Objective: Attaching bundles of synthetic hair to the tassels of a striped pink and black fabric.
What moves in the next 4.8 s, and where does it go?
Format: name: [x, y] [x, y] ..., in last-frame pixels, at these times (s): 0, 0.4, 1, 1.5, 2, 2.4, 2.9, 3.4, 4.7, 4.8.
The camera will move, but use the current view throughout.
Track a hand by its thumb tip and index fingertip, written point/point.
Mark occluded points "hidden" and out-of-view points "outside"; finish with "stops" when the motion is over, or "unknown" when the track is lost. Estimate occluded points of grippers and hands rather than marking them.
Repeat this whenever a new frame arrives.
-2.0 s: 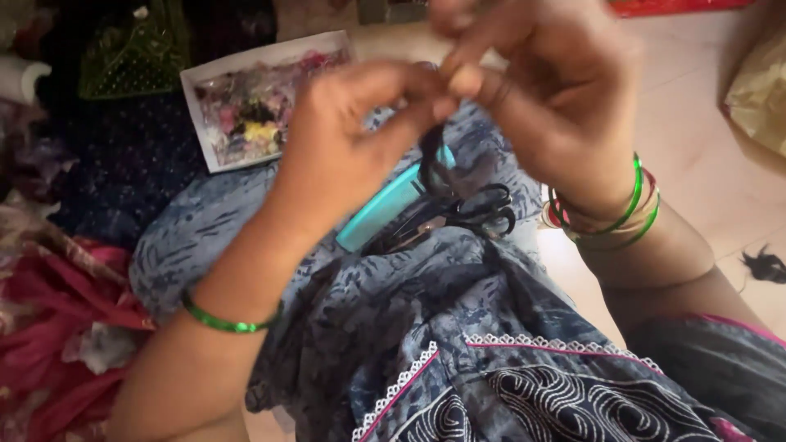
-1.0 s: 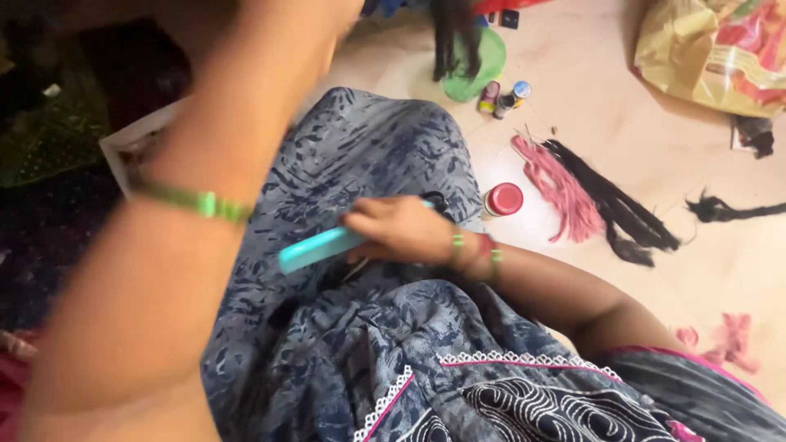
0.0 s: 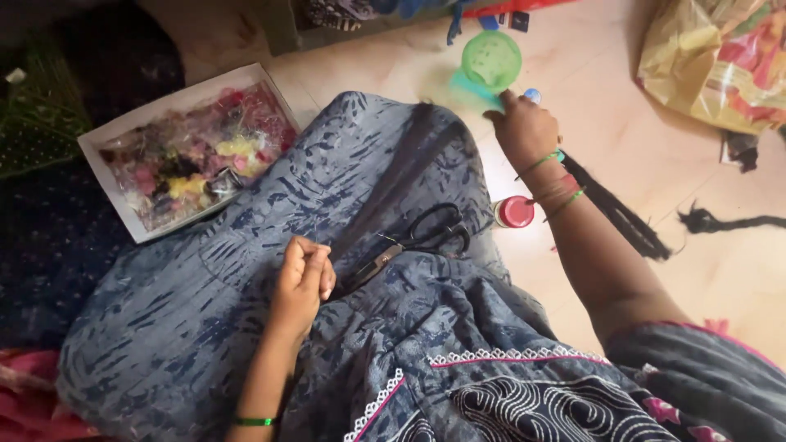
teal comb: [485, 95] [461, 109] [477, 112] [511, 112] [456, 147] [497, 106] [515, 119] [367, 277] stops
bundle of black synthetic hair: [391, 184] [395, 185] [390, 199] [394, 189] [382, 196] [384, 194] [284, 243] [325, 259] [347, 169] [348, 175]
left hand: [326, 250]/[324, 257] [320, 249]/[317, 257] [299, 249]/[296, 255] [298, 250]/[298, 254] [294, 253]/[293, 257] [288, 258]/[288, 261] [113, 273]/[118, 278] [334, 244]/[326, 222] [313, 171]/[319, 176] [309, 173]/[313, 175]
right hand: [471, 120]/[486, 102] [496, 129]/[496, 111] [502, 148]/[505, 129] [497, 147]/[502, 129] [489, 159]/[488, 146] [495, 151]/[497, 128] [518, 157]/[520, 134] [350, 257]/[324, 251] [355, 128]/[353, 131] [353, 133]/[351, 135]

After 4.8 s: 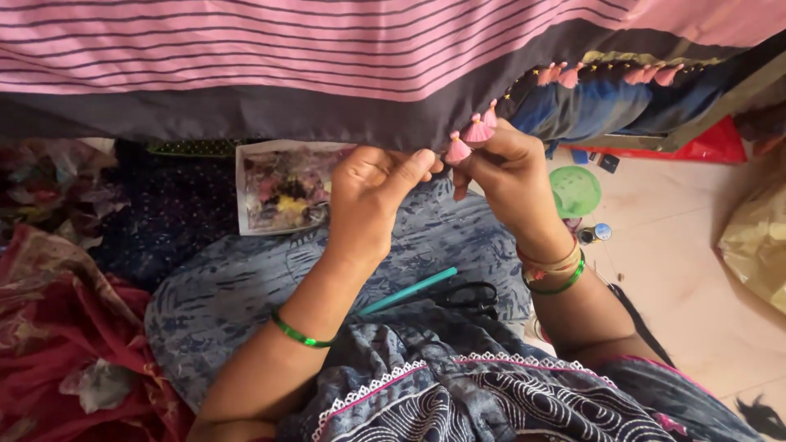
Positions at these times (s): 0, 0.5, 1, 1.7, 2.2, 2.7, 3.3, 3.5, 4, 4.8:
bundle of black synthetic hair: [445, 174] [422, 200] [438, 173] [438, 166] [494, 82] [464, 118] [431, 158] [430, 156] [431, 144] [433, 125]
pink and black striped fabric: [344, 61] [340, 64] [353, 45] [341, 54] [343, 66] [355, 64] [336, 52] [329, 52] [393, 35] [370, 33]
left hand: [425, 160]/[425, 165] [416, 152]/[442, 182] [430, 160]/[434, 181] [428, 129]/[449, 124] [423, 133]/[444, 137] [441, 163]/[449, 146] [429, 153]/[444, 158] [424, 151]/[435, 156] [428, 142]/[433, 135] [449, 139]/[441, 130]
right hand: [454, 153]/[453, 153] [436, 174]/[454, 153] [455, 155]/[464, 146] [490, 92]/[500, 90] unknown

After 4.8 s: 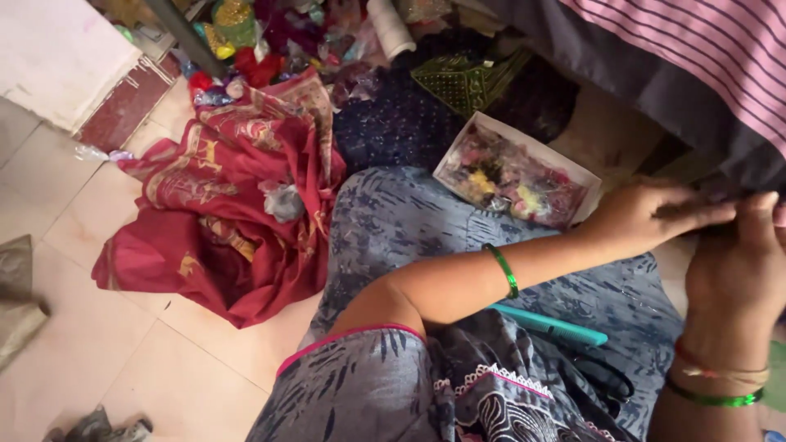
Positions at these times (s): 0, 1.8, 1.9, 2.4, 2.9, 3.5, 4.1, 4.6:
teal comb: [550, 325] hidden outside [765, 295] [616, 328] [560, 337] stops
bundle of black synthetic hair: [718, 196] [690, 238] [665, 247] [676, 229] [686, 234] [707, 242] [663, 253] [666, 254]
pink and black striped fabric: [700, 68] outside outside [721, 97] [697, 87] [761, 75] [764, 96] [754, 77]
left hand: [723, 220]/[709, 205] outside/[774, 235] [760, 214]/[753, 227] [727, 203]/[722, 217] [723, 213]/[712, 233] [712, 242]/[707, 221] [700, 248]/[701, 251] [717, 247]/[716, 246]

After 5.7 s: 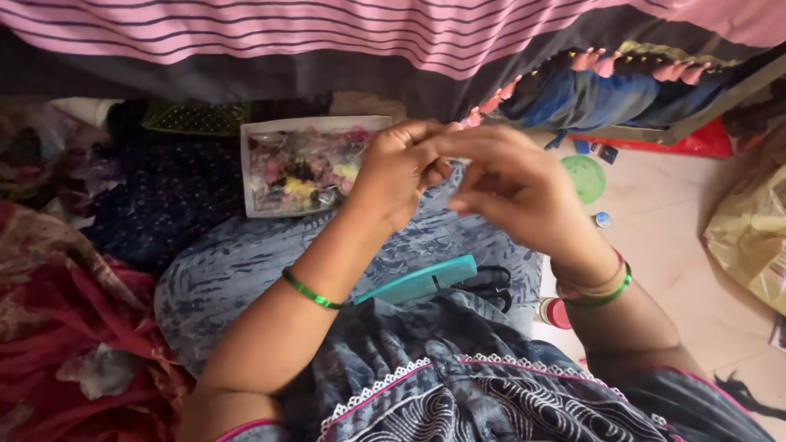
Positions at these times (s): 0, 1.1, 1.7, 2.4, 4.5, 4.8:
bundle of black synthetic hair: [432, 172] [435, 130] [452, 127] [446, 134] [442, 170] [434, 170]
pink and black striped fabric: [356, 37] [355, 25] [373, 26] [366, 31] outside [274, 0]
left hand: [450, 136]/[456, 141] [444, 140]/[446, 147] [446, 140]/[450, 137] [457, 144]/[454, 137] outside outside
right hand: [461, 200]/[448, 149] [439, 118]/[427, 115] [474, 140]/[469, 121] [452, 112]/[458, 94] [475, 144]/[478, 140] [473, 139]/[477, 135]

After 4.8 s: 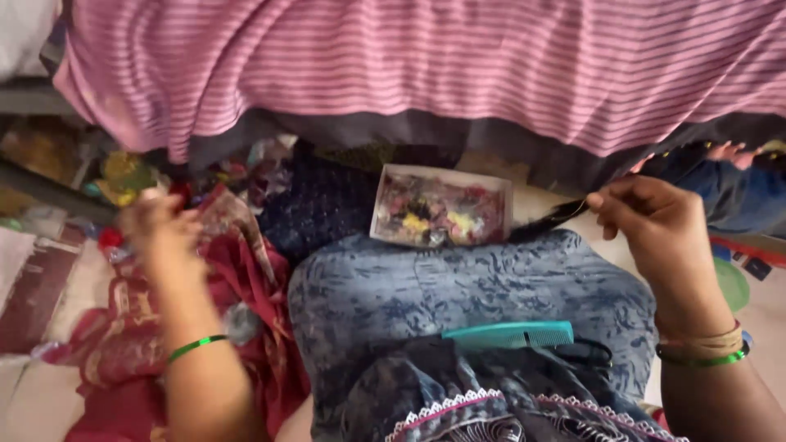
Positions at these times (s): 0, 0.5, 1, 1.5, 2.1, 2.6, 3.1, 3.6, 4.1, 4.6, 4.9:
bundle of black synthetic hair: [547, 222] [548, 215] [560, 204] [547, 210] [538, 195] [549, 200] [566, 192] [582, 206] [575, 211] [559, 200] [549, 215]
pink and black striped fabric: [442, 68] [483, 103] [489, 99] [493, 96] [486, 97] [493, 95] [496, 93] [519, 96] [510, 99] [519, 92] [518, 89]
thin gold thread: [577, 209] [565, 207] [573, 190] [576, 199] [561, 182] [576, 201] [568, 178] [587, 202] [585, 198] [591, 189] [571, 162]
left hand: [168, 196]/[155, 197] [548, 195]/[543, 206] [559, 190]/[551, 187] [574, 214]/[573, 206] [560, 198]/[557, 198] [567, 207]/[566, 205] [580, 228]/[581, 213] [570, 211]/[570, 202] [559, 194]/[549, 204] [581, 199]/[578, 197] [549, 190]/[555, 190]
right hand: [593, 200]/[597, 198] [583, 198]/[585, 202] [581, 198]/[588, 197] [591, 194]/[600, 188] [578, 197]/[582, 181] [582, 213]/[590, 191] [577, 215]/[581, 212] [620, 205]/[623, 195] [639, 220]/[611, 202] [603, 191]/[614, 178] [586, 198]/[579, 185]

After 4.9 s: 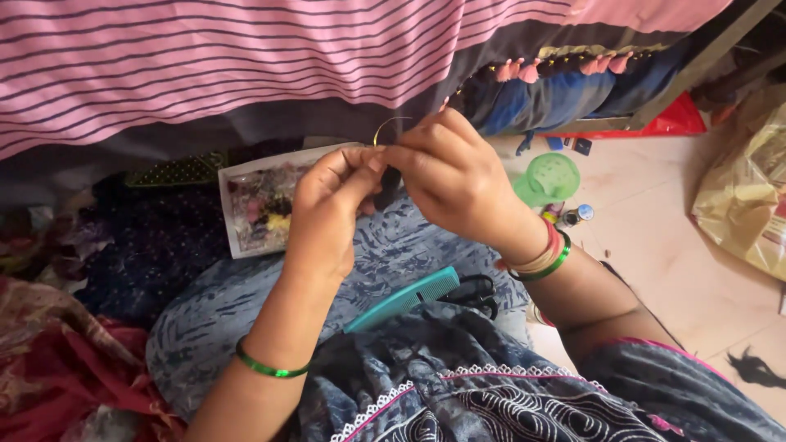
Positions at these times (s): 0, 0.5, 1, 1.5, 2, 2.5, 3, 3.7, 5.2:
black-handled scissors: [464, 295] [464, 295] [464, 295] [464, 295] [494, 302] [451, 205] [479, 175] [437, 142] [450, 298]
bundle of black synthetic hair: [388, 187] [388, 190] [407, 184] [384, 146] [366, 118] [361, 174] [353, 170] [368, 156] [390, 160]
pink and black striped fabric: [295, 61] [287, 70] [289, 80] [279, 72] [256, 72] [248, 66] [252, 70] [251, 69] [252, 79]
thin gold thread: [383, 128] [412, 168] [411, 162] [390, 141] [366, 114] [356, 130] hidden hidden hidden
left hand: [377, 162]/[384, 160] [405, 165]/[403, 163] [380, 147]/[373, 152] [396, 169]/[394, 164] [360, 118]/[353, 124] [346, 143]/[341, 146] [359, 110]/[363, 123] [369, 137]/[379, 139] [332, 160]/[307, 121]
right hand: [408, 162]/[392, 153] [431, 160]/[422, 150] [449, 151]/[458, 149] [421, 209]/[415, 209] [534, 319]/[515, 301] [491, 253]/[483, 239] [519, 235]/[532, 202] [487, 193]/[503, 152] [415, 155]/[415, 139]

